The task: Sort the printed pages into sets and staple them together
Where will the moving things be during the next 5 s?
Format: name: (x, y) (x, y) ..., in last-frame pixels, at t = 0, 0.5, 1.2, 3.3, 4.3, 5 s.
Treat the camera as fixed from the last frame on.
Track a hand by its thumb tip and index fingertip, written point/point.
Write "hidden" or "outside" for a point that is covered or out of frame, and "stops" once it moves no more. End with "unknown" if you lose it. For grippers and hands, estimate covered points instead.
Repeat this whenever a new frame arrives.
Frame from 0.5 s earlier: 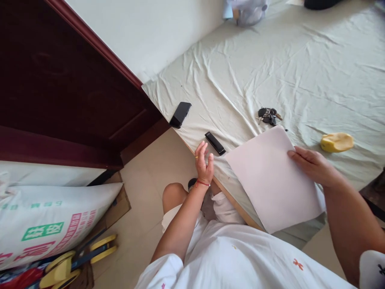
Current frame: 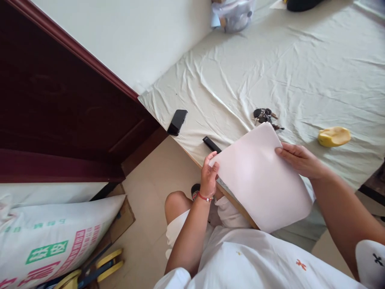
stack of white printed pages: (262, 177) (259, 172) (259, 158) (249, 157) (255, 158) (250, 164)
left hand: (217, 160)/(217, 155) (215, 157)/(210, 160) (214, 158)/(216, 158) (217, 163)/(218, 161) stops
right hand: (272, 151)/(269, 155) (261, 145)/(264, 151) (270, 135)/(266, 142) unknown

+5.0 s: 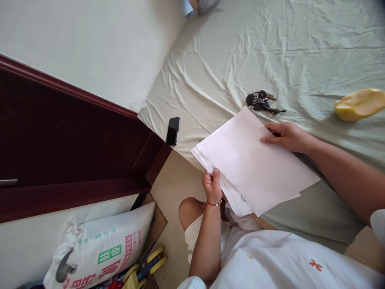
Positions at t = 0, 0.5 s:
right hand: (260, 140)/(256, 129) (264, 129)/(264, 130)

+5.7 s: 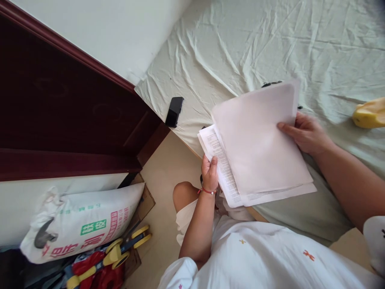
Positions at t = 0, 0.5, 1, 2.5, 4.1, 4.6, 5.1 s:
stack of white printed pages: (257, 148) (257, 149) (257, 152) (257, 153) (245, 162) (257, 144) (255, 149)
right hand: (277, 125)/(274, 119) (274, 130)/(271, 121) (273, 133)/(270, 128) (294, 113)/(305, 117) unknown

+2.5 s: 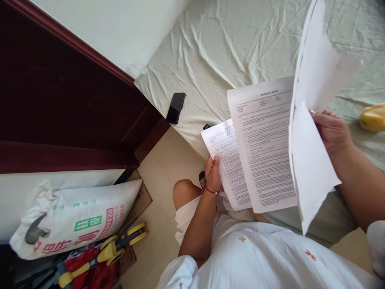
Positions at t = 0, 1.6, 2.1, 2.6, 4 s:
stack of white printed pages: (262, 153) (248, 161) (261, 144) (259, 149) (257, 149)

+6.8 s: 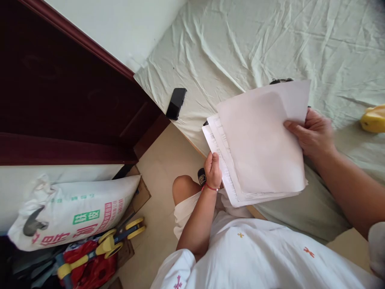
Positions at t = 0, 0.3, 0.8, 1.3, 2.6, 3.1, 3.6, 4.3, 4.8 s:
stack of white printed pages: (257, 146) (255, 149) (252, 152) (255, 156) (250, 154) (250, 154) (254, 153) (256, 149) (253, 151)
left hand: (215, 153)/(223, 156) (215, 153)/(223, 152) (215, 153)/(222, 152) (215, 153)/(222, 153) (216, 151)/(222, 154) (215, 150)/(221, 155) (215, 151)/(221, 156) (214, 152)/(218, 161) (215, 153)/(218, 162)
right hand: (283, 125)/(288, 118) (278, 129)/(284, 124) (274, 131)/(282, 127) (274, 133)/(280, 130) unknown

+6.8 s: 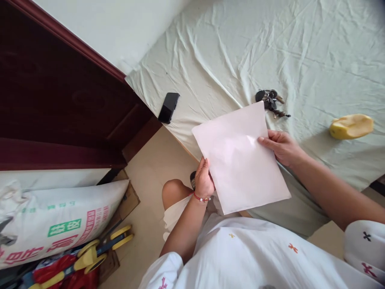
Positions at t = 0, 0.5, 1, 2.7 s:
stack of white printed pages: (242, 159) (249, 177) (251, 181) (251, 175)
left hand: (208, 157)/(210, 152) (222, 163)/(222, 152) (221, 162)/(223, 151) (213, 147)/(214, 142)
right hand: (258, 140)/(252, 139) (258, 131)/(248, 115) (232, 142)/(224, 139) (261, 145)/(259, 147)

